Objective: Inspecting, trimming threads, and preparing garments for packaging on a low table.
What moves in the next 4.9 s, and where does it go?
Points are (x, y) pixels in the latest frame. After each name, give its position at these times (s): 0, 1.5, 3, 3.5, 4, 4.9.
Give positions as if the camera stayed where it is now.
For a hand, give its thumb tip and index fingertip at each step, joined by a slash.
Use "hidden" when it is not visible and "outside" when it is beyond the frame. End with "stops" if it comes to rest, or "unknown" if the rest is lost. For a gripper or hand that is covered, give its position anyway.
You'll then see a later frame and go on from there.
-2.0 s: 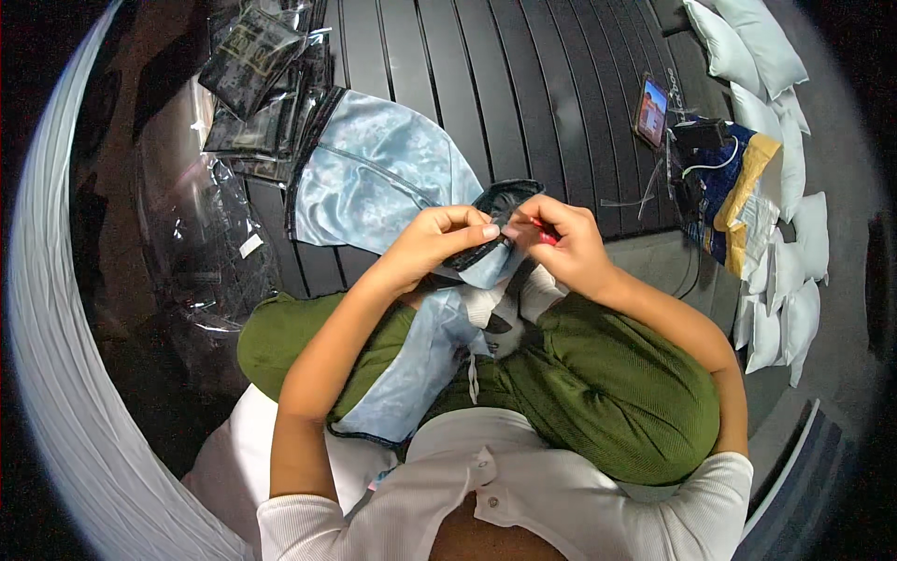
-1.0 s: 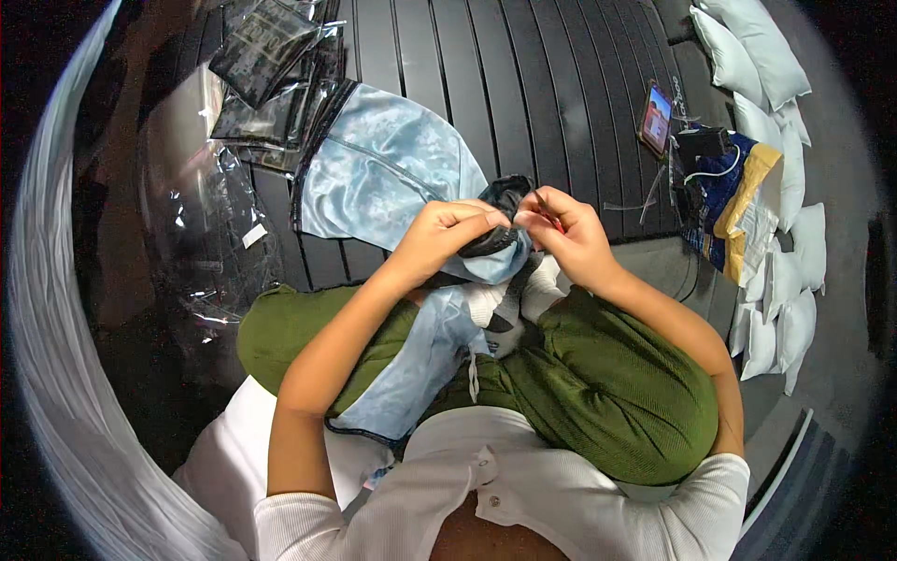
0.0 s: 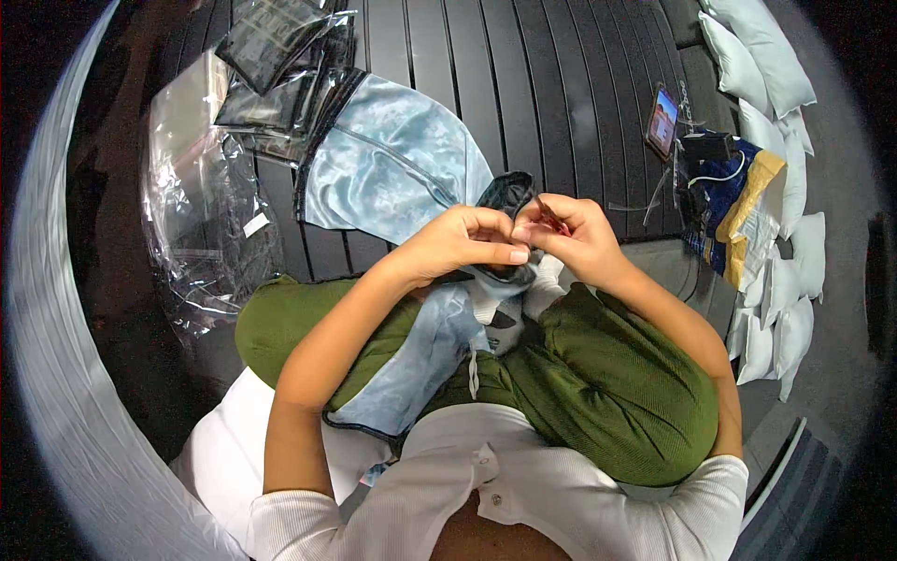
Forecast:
red thread snips: (548, 220) (592, 246) (561, 222) (567, 221) (567, 222) (574, 224)
left hand: (516, 255)/(523, 244) (504, 222)/(503, 217) (514, 242)/(522, 199) (519, 249)/(527, 228) (519, 251)/(524, 237) (513, 227)/(510, 227)
right hand: (523, 235)/(522, 232) (580, 266)/(591, 250) (528, 247)/(550, 226) (537, 240)/(567, 230) (541, 239)/(547, 224) (567, 227)/(574, 222)

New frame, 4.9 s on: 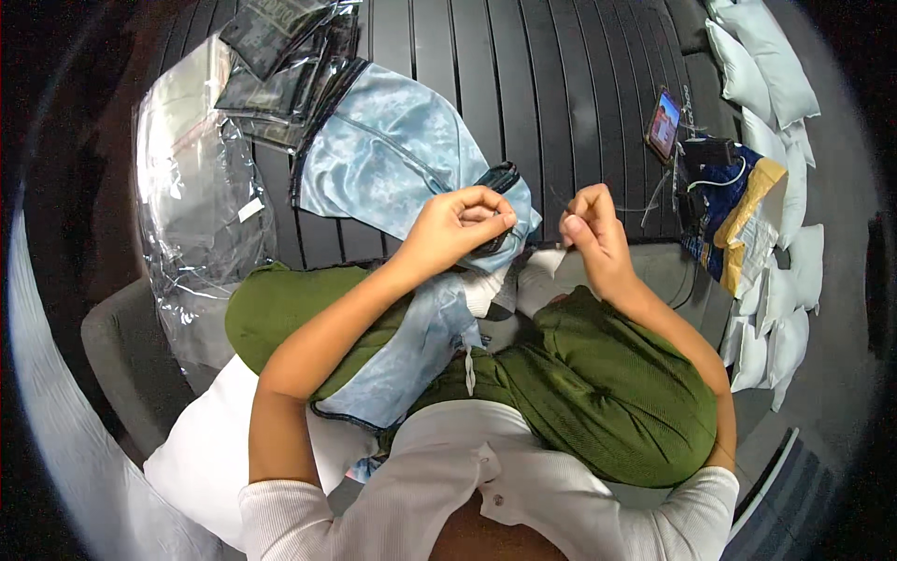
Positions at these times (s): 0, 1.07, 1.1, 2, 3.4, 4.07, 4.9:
red thread snips: (572, 219) (542, 245) (542, 245) (550, 241) (555, 227) (545, 234) (561, 217)
left hand: (510, 220)/(507, 219) (511, 220)/(508, 224) (512, 220)/(509, 224) (510, 218)/(509, 223) (510, 220)/(512, 226) (506, 213)/(514, 225) (514, 248)/(517, 240)
right hand: (564, 221)/(572, 218) (525, 260)/(557, 253) (525, 261)/(556, 253) (532, 253)/(563, 250) (541, 241)/(568, 247) (519, 259)/(545, 233) (529, 238)/(550, 234)

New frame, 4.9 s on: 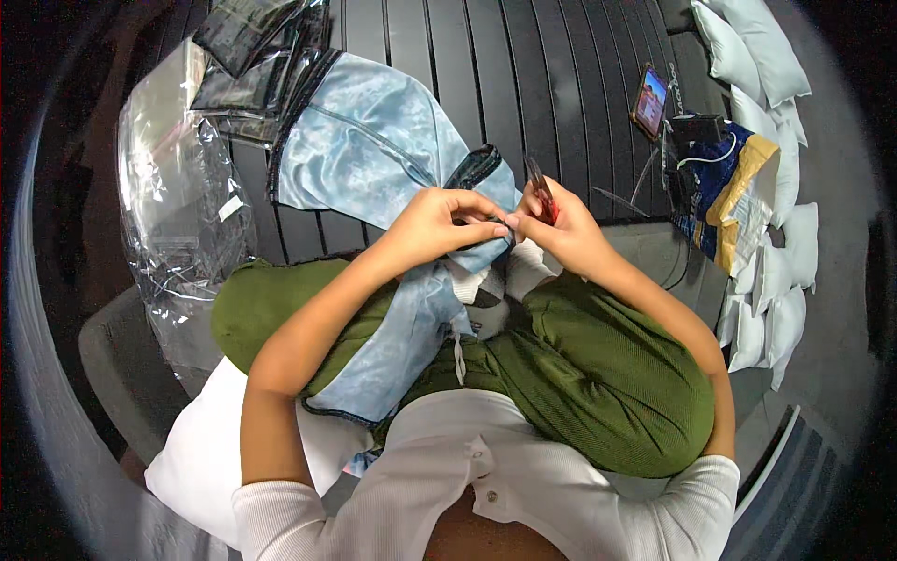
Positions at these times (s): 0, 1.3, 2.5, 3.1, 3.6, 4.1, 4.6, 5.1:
red thread snips: (544, 196) (547, 199) (519, 233) (521, 233) (553, 214) (545, 229) (540, 221) (523, 221)
left hand: (497, 231)/(500, 223) (497, 236)/(498, 232) (500, 245)/(504, 231) (496, 237)/(500, 223) (500, 214)/(500, 210) (497, 202)/(495, 205) (499, 208)/(498, 210) (498, 215)/(499, 217)
right hand: (511, 220)/(534, 215) (510, 225)/(541, 216) (515, 244)/(521, 224) (518, 238)/(523, 221) (529, 216)/(550, 218) (534, 246)/(561, 238) (536, 237)/(566, 229) (518, 236)/(553, 228)

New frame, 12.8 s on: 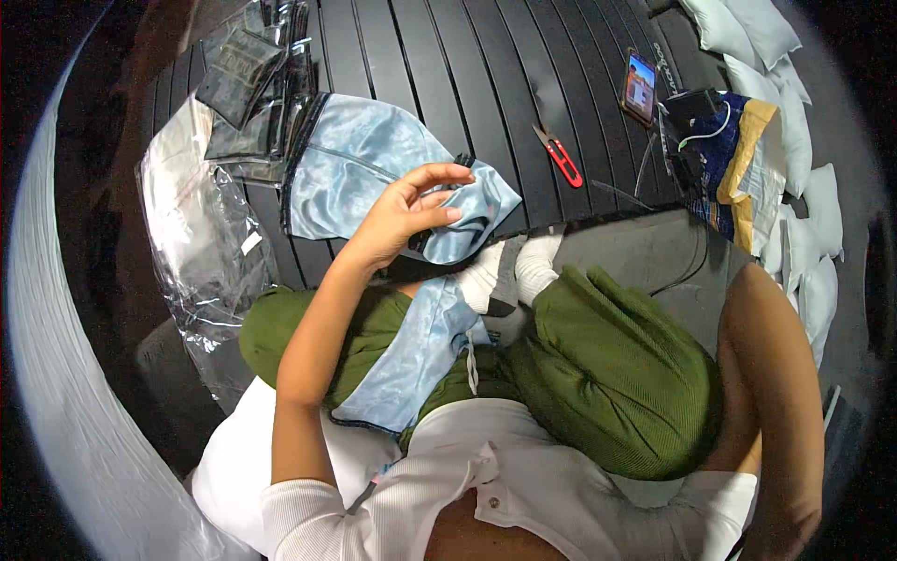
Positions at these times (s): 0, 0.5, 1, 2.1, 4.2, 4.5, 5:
light blue satin garment with black trim: (385, 168) (389, 169) (388, 175) (387, 177) (380, 185) (387, 195) (489, 295)
left hand: (458, 215)/(465, 175) (461, 221)/(469, 179) (464, 261)/(488, 221) (468, 244)/(480, 216) (474, 242)/(475, 241) (474, 261)/(484, 251) (517, 286)/(506, 269)

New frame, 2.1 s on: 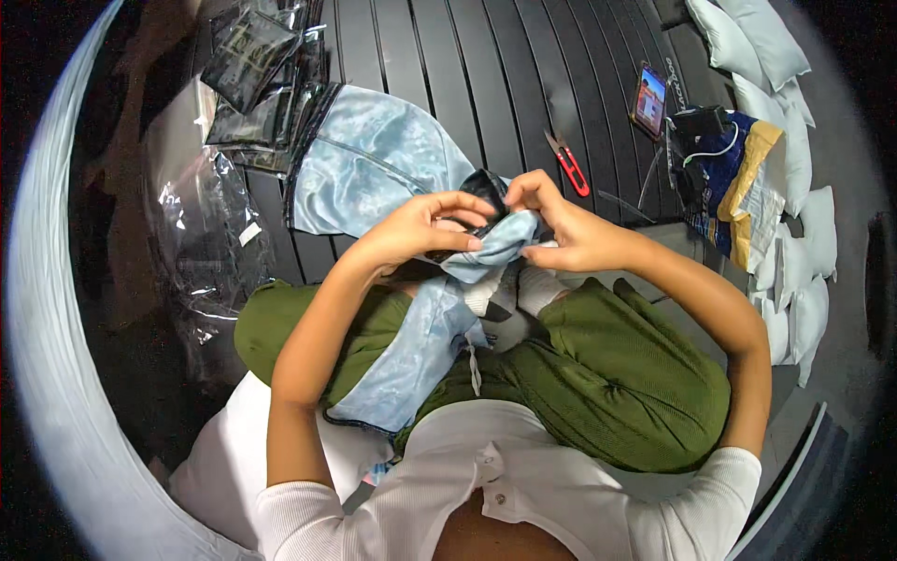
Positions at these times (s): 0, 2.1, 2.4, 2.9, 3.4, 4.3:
light blue satin garment with black trim: (399, 175) (392, 183) (401, 195) (506, 304) (579, 255) (481, 293)
left hand: (479, 249)/(491, 221) (485, 247)/(486, 246) (485, 267)/(495, 257) (538, 298)/(527, 280) (476, 252)/(486, 248) (503, 269)/(434, 281)
right hand: (528, 254)/(508, 198) (570, 263)/(533, 230) (550, 272)/(536, 271) (602, 342)/(571, 282) (714, 179)/(683, 165) (594, 304)/(527, 213)

